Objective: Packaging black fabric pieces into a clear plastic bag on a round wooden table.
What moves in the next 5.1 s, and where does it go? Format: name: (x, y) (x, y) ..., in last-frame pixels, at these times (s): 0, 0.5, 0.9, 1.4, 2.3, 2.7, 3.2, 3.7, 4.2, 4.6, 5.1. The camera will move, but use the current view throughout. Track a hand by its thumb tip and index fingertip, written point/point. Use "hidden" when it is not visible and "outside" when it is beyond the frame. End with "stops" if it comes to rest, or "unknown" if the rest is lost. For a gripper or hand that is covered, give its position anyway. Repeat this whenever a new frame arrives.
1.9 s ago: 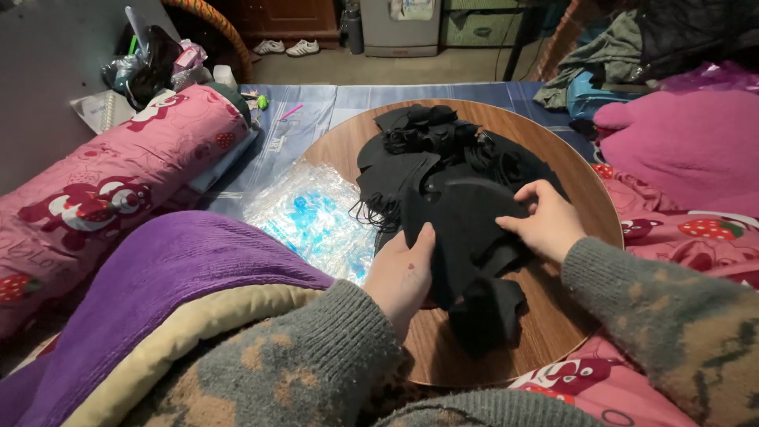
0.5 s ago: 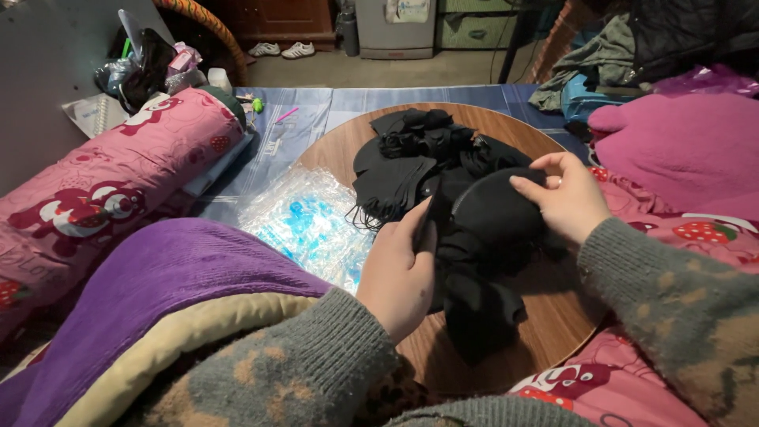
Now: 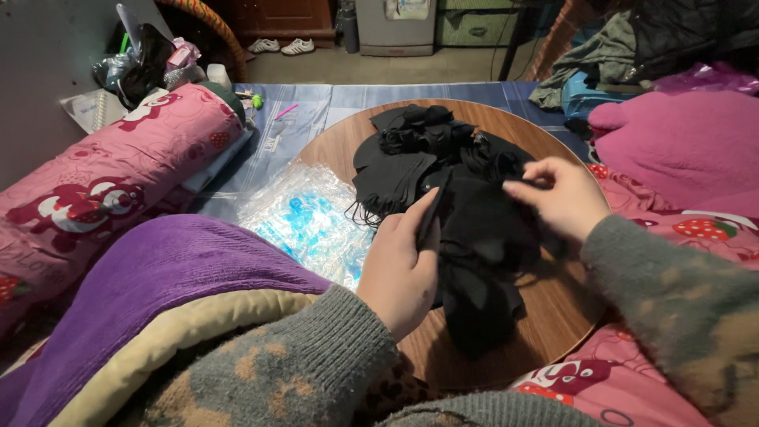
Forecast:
stack of black fabric pieces: (438, 231) (437, 224) (435, 227) (453, 240) (408, 238) (421, 244) (426, 246) (426, 242) (430, 229) (440, 228) (445, 234)
black fabric piece: (492, 219) (499, 205) (462, 227) (465, 234) hidden hidden hidden hidden hidden hidden hidden
black fabric piece: hidden hidden hidden hidden (487, 214) (492, 214) (497, 203) (515, 154) (451, 218) (452, 225) hidden
left hand: (428, 240)/(436, 187) (437, 219)/(449, 206) (386, 185)/(463, 199) (455, 229)/(469, 231) (390, 206)/(402, 233) (411, 207)/(417, 235) (414, 217)/(424, 245) (411, 216)/(443, 240) (373, 190)/(445, 208) (437, 208)/(461, 227) (459, 216)/(452, 248)
right hand: (511, 193)/(530, 184) (508, 158)/(483, 138) (470, 184)/(464, 169) (464, 186)/(454, 151) (512, 230)/(541, 205) (498, 224)/(525, 208) (519, 192)/(529, 168) (544, 140)/(541, 131) (468, 196)/(457, 171) (463, 198)/(455, 181) (450, 185)/(438, 148)

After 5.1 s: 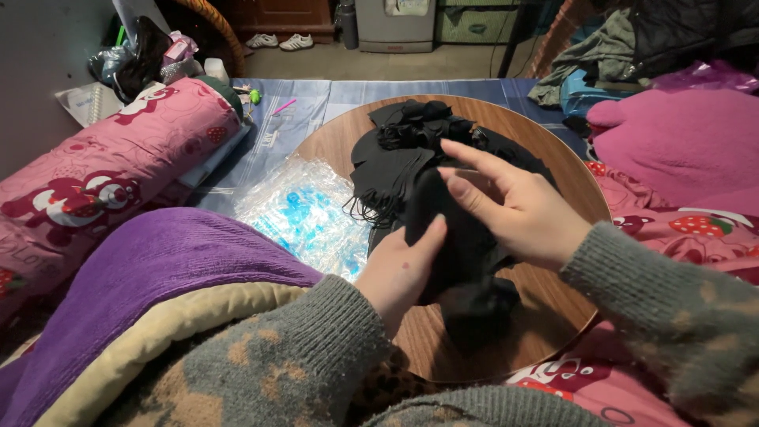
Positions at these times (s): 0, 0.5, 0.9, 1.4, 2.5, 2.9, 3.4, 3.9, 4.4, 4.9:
stack of black fabric pieces: (441, 231) (440, 227) (411, 233) (408, 237) (424, 243) (424, 241) (432, 227) (433, 227) (435, 238) (431, 247)
black fabric piece: hidden hidden (477, 194) (477, 194) (487, 202) (463, 187) (445, 210) (441, 223) hidden hidden
left hand: (455, 213)/(449, 245) (431, 204)/(442, 245) (383, 185)/(403, 219) (389, 196)/(406, 230) (404, 207)/(418, 239) (407, 197)/(426, 236) (398, 177)/(435, 211) (432, 196)/(437, 221) (453, 228)/(449, 247) (451, 248)/(440, 270)
right hand: (447, 181)/(436, 144) (450, 233)/(446, 166) (482, 217)/(478, 193) (501, 222)/(525, 214) (484, 182)/(500, 180) (486, 177)/(488, 160) (468, 202)/(475, 192) (456, 195)/(457, 164) (446, 213)/(438, 176) (436, 238)/(424, 208)

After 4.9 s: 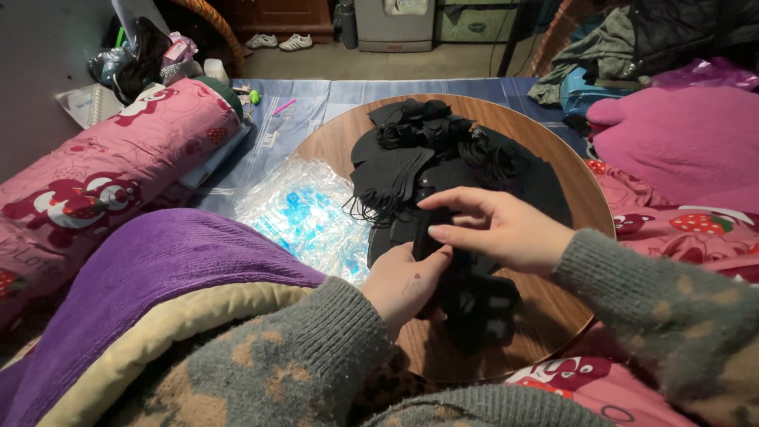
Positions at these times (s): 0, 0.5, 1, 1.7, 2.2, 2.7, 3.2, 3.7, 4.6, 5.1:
stack of black fabric pieces: (431, 247) (433, 250) (432, 252) (432, 259) (432, 258) (432, 257) (438, 251) (439, 236) (435, 214) (435, 214)
left hand: (451, 247)/(439, 269) (446, 253)/(442, 274) (446, 244)/(444, 271) (445, 243)/(445, 276) (451, 249)/(449, 283) (446, 244)/(446, 276) (447, 229)/(446, 266) (455, 227)/(448, 243) (439, 235)/(427, 196) (438, 233)/(427, 196)
right hand: (435, 237)/(423, 207) (433, 242)/(421, 210) (438, 244)/(426, 214) (434, 245)/(422, 219) (435, 242)/(424, 217) (435, 239)/(424, 215) (437, 227)/(431, 195) (436, 204)/(435, 184) (436, 214)/(427, 165) (438, 216)/(427, 165)

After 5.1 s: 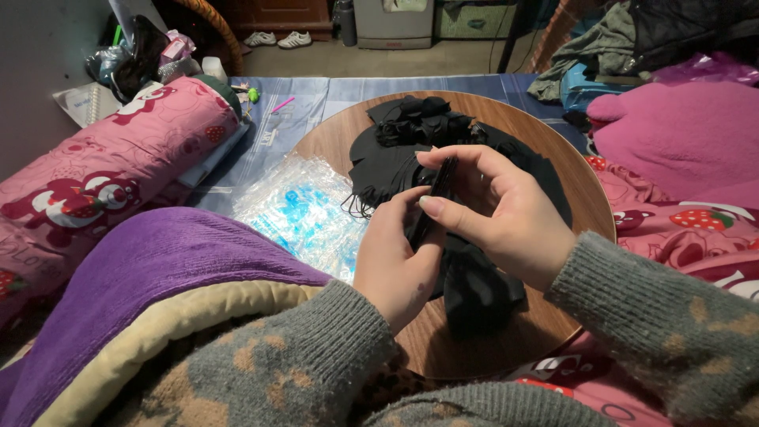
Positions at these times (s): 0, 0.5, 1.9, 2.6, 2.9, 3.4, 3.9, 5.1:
stack of black fabric pieces: (434, 211) (432, 210) (390, 213) (435, 230) (444, 228) (433, 230) (428, 230) (432, 236)
black fabric piece: (484, 301) (484, 301) (468, 213) (452, 227) (456, 226) hidden hidden hidden
left hand: (437, 230)/(426, 193) (434, 230)/(427, 196) (386, 199)/(402, 202) (393, 179)/(458, 200) (434, 206)/(463, 222) (436, 203)/(447, 225) (409, 202)/(432, 214) (427, 206)/(426, 225)
right hand: (436, 212)/(425, 161) (435, 214)/(424, 164) (496, 187)/(491, 181) (461, 201)/(459, 188) (460, 191)/(455, 159) (472, 229)/(456, 189) (557, 198)/(553, 208) (537, 227)/(561, 217)

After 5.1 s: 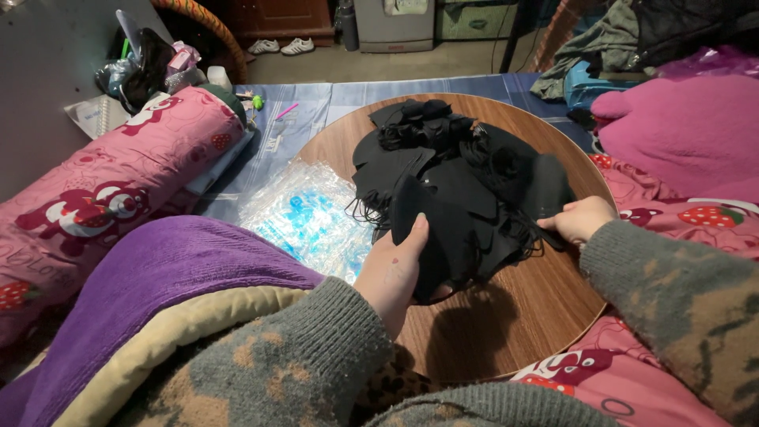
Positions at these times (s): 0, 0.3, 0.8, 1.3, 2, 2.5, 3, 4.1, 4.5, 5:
stack of black fabric pieces: (434, 237) (434, 238) (433, 239) (433, 240) (446, 237) (440, 241) (440, 247) (439, 250) (439, 253) (441, 263)
black fabric piece: (548, 199) (543, 182) (502, 191) (511, 173) (461, 234) hidden hidden hidden hidden hidden
left hand: (428, 208)/(428, 227) (426, 208)/(427, 228) (420, 217)/(441, 234) (420, 216)/(441, 236) (457, 211)/(461, 233) (454, 215)/(452, 232) (463, 242)/(452, 260) (446, 248)/(440, 265) (441, 257)/(439, 266) (463, 266)/(456, 290)
right hand: (540, 227)/(564, 217) (546, 200)/(570, 191) (540, 187)/(539, 172) (527, 127)/(520, 111) (445, 197)/(434, 166) (434, 210)/(426, 184) (430, 221)/(416, 199) (434, 231)/(419, 204) (436, 233)/(419, 204) (433, 244)/(417, 213)

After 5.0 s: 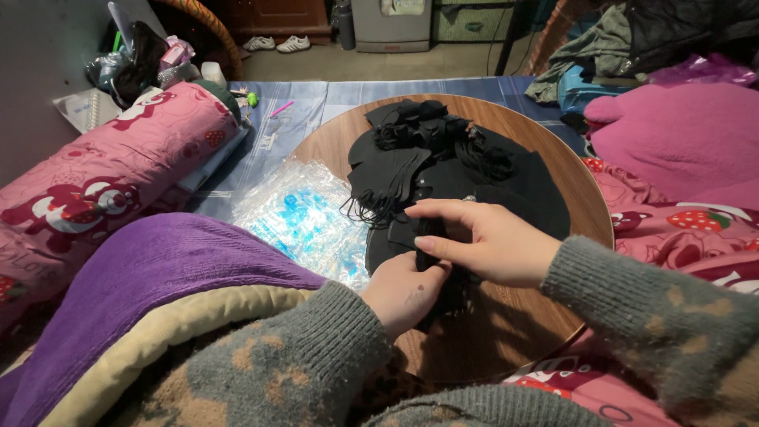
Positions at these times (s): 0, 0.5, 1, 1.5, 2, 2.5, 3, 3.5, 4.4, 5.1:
left hand: (459, 266)/(452, 290) (442, 261)/(439, 285) (440, 266)/(440, 291) (434, 264)/(434, 286) (431, 266)/(434, 286) (439, 272)/(438, 292) stops

